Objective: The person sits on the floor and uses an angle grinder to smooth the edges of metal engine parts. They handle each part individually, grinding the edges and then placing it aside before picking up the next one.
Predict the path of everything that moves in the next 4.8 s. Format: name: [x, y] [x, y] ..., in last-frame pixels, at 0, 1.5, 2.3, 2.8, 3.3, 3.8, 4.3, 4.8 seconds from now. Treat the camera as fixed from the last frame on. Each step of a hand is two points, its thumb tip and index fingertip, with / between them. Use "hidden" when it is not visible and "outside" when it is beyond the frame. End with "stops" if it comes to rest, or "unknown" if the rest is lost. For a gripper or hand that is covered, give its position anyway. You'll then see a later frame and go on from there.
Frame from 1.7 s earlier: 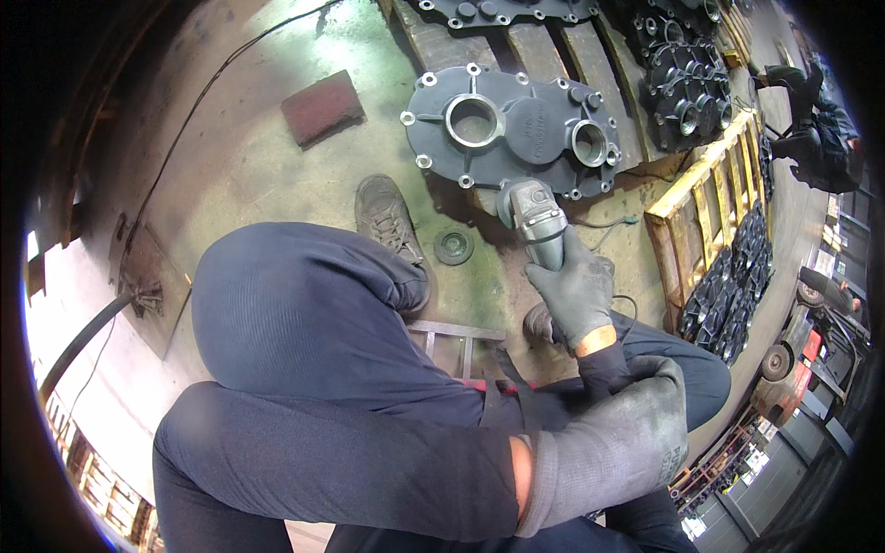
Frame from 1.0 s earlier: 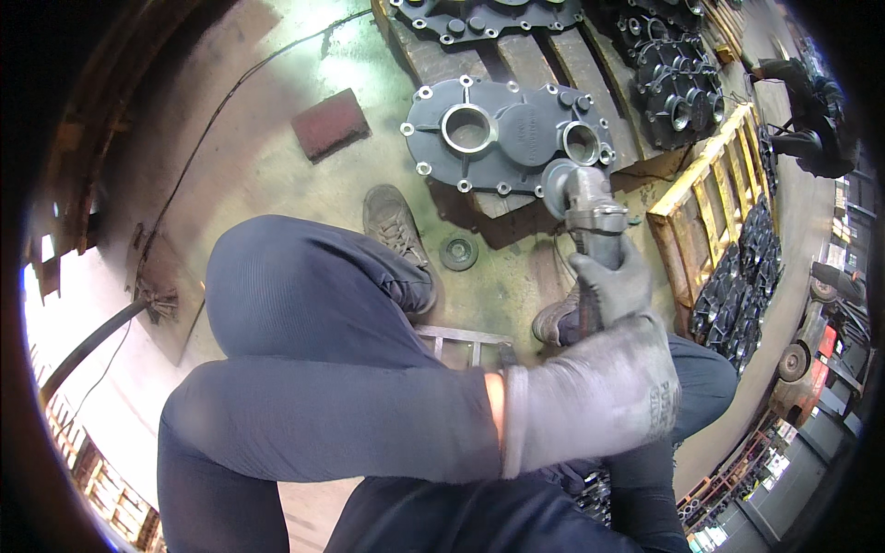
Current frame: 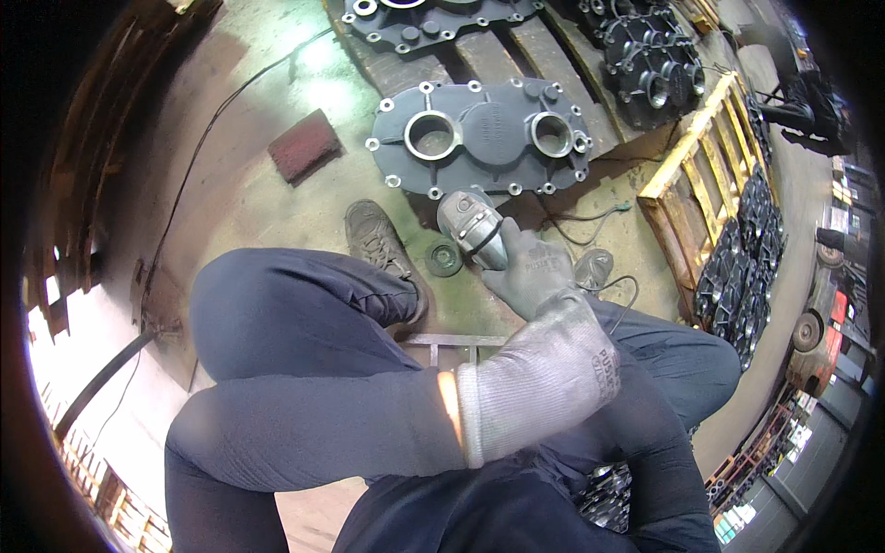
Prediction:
angle grinder: [495, 257] [747, 250] [739, 254] [734, 242] [718, 222] [713, 229] [719, 236] [728, 242]
gray cast metal gearbox cover: [483, 135] [483, 135] [483, 135] [470, 127] [456, 160] [453, 159] [445, 160] [515, 137]
left hand: [566, 380]/[564, 372] [497, 249]/[517, 219] [516, 221]/[539, 192] [530, 153]/[527, 146] [503, 190]/[506, 175] [387, 140]/[343, 140] [364, 135]/[362, 128] [518, 79]/[529, 61]
right hand: [486, 274]/[507, 236] [774, 224]/[747, 208] [755, 227]/[734, 216] [746, 214]/[726, 208] [726, 201]/[709, 193] [723, 206]/[706, 200] [728, 218]/[714, 210] [738, 227]/[723, 223]

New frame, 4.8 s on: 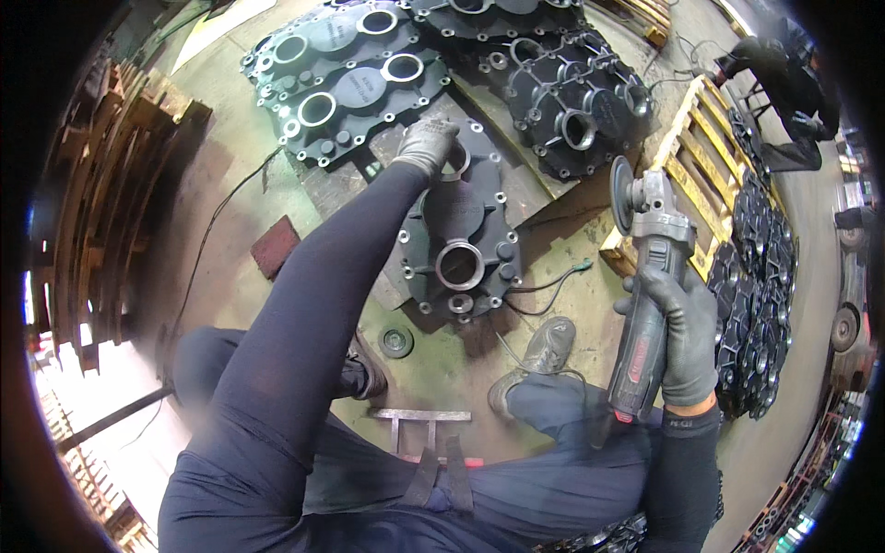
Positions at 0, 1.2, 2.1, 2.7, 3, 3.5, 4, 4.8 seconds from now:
angle grinder: [653, 293] [608, 298] [580, 225] [585, 237] [579, 273] [570, 266] [569, 263] [575, 271]
gray cast metal gearbox cover: [455, 218] [426, 212] [413, 221] stops
left hand: [449, 161]/[456, 140] [385, 266]/[383, 260] [433, 391]/[433, 372] [438, 386]/[440, 365] [442, 396]/[449, 370] [448, 397]/[455, 364] [447, 402]/[445, 382] [447, 405]/[443, 388]
right hand: [656, 271]/[650, 268] [592, 278]/[596, 272] [563, 235]/[583, 212] [569, 245]/[584, 221] [566, 282]/[577, 249] [558, 280]/[570, 249] [557, 278]/[567, 247] [566, 287]/[575, 255]

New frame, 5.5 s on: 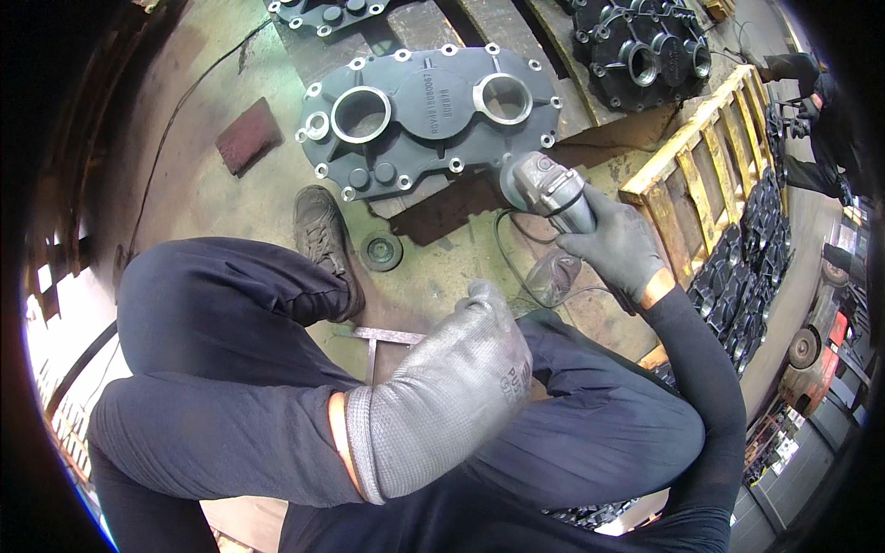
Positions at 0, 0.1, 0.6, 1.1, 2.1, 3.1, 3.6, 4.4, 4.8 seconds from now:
angle grinder: [579, 224] [578, 220] [576, 220] [580, 226] [529, 216] [573, 222] [581, 223] [477, 256] [472, 250]
left hand: [479, 373]/[474, 349] [474, 375]/[468, 353] [471, 377]/[467, 357] [477, 383]/[477, 361] [466, 384]/[463, 362] [470, 379]/[461, 351] [471, 379]/[459, 357] [486, 423]/[505, 386] [471, 405]/[485, 385]
right hand: [566, 237]/[577, 199] [566, 233]/[577, 197] [563, 234]/[574, 194] [567, 244]/[575, 191] [523, 233]/[524, 183] [564, 240]/[572, 182] [568, 242]/[574, 188] [455, 277]/[483, 228] [445, 268]/[479, 226]

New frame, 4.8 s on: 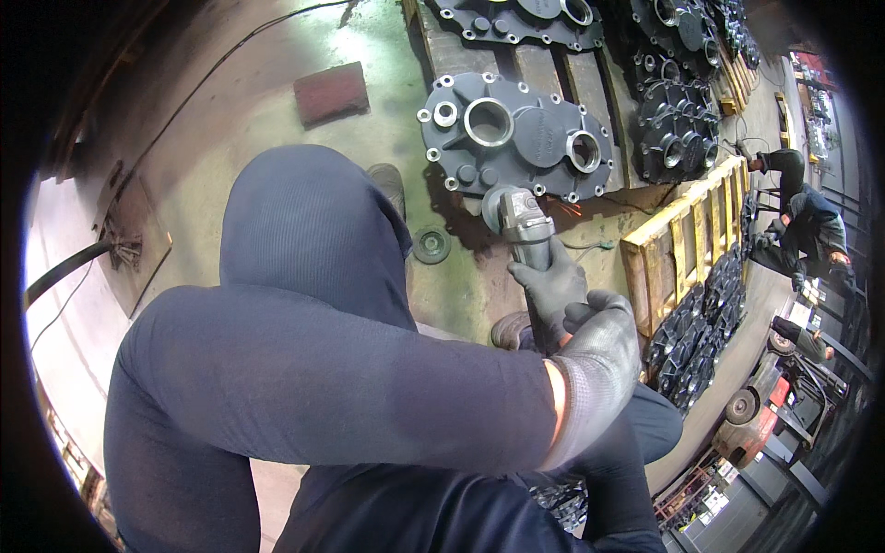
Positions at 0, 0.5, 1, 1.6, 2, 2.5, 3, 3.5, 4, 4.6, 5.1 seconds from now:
angle grinder: [534, 260] [540, 263] [537, 253] [538, 259] [509, 265] [476, 255] [476, 253] [464, 238] [464, 231] [466, 247] [696, 269]
left hand: [568, 369]/[573, 356] [567, 353]/[575, 333] [562, 352]/[565, 346] [563, 360]/[566, 350] [588, 368]/[587, 356] [583, 374]/[581, 361] [585, 372]/[589, 348] [590, 376]/[594, 355] [585, 372]/[590, 350] [539, 282]/[532, 260] [437, 139]/[421, 139]
right hand: [514, 269]/[538, 242] [521, 267]/[543, 237] [522, 265]/[543, 228] [528, 277]/[548, 238] [493, 283]/[517, 245] [458, 267]/[482, 238] [455, 267]/[480, 238] [440, 249]/[467, 218] [439, 238]/[465, 212] [447, 261]/[473, 226] [714, 247]/[700, 234]

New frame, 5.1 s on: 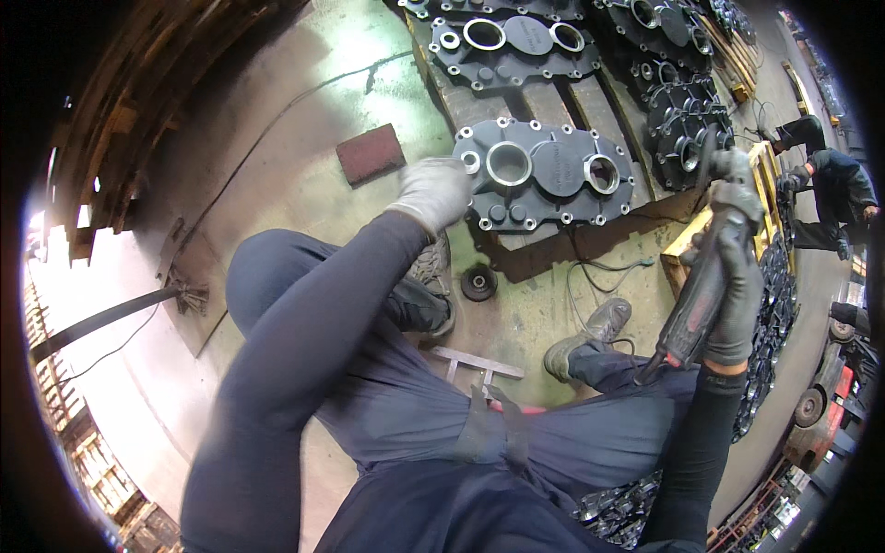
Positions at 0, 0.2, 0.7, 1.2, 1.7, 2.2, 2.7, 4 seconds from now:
angle grinder: [714, 263] [737, 264] [716, 295] [700, 292] [583, 273] [471, 273] [471, 264] [467, 275]
left hand: [465, 186]/[453, 188] [438, 164]/[433, 173] [441, 160]/[443, 158] [442, 169]/[442, 163] [458, 104]/[450, 104] [469, 93]/[459, 81] [468, 100]/[460, 85] [473, 106]/[464, 93]
right hand: [723, 236]/[714, 228] [759, 248]/[736, 232] [736, 284]/[718, 269] [709, 277]/[697, 267] [571, 280]/[579, 253] [451, 281]/[474, 249] [452, 271]/[475, 238] [455, 288]/[478, 253]

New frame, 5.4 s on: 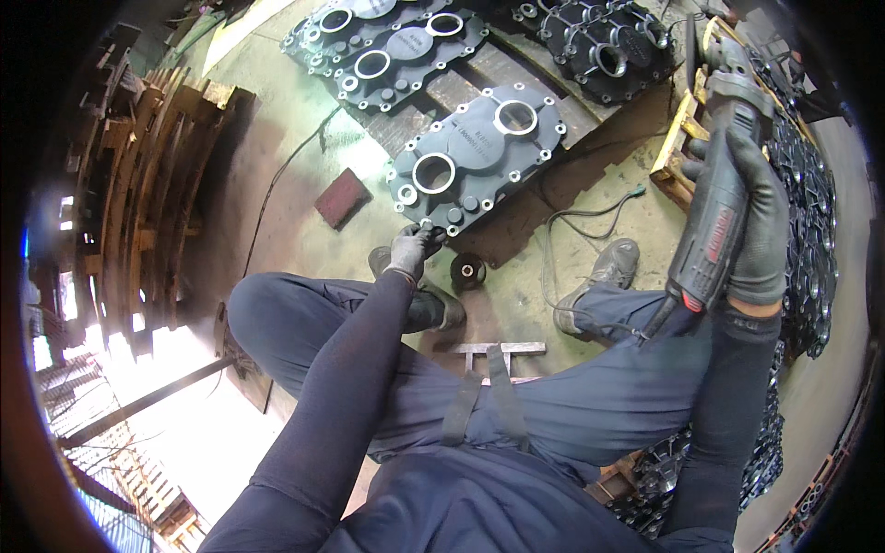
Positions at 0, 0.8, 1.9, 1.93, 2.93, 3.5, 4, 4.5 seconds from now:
angle grinder: [722, 173] [755, 197] [704, 169] [704, 168] [676, 172] [669, 168] [661, 160] [648, 161]
gray cast metal gearbox cover: [473, 151] [493, 153] [479, 149] [479, 149] [481, 150] [493, 132] [441, 120] [452, 126]
left hand: [431, 224]/[432, 225] [466, 230]/[461, 223] [482, 198]/[497, 171] [483, 199]/[497, 171] [485, 199]/[496, 176] [506, 203]/[504, 149] [412, 130]/[408, 114] [422, 128]/[417, 115]
right hand: [737, 137]/[710, 133] [764, 156]/[737, 158] [703, 132]/[691, 142] [703, 132]/[691, 142] [669, 142]/[667, 143] [664, 140]/[660, 140] [658, 134]/[652, 141] [643, 136]/[643, 144]

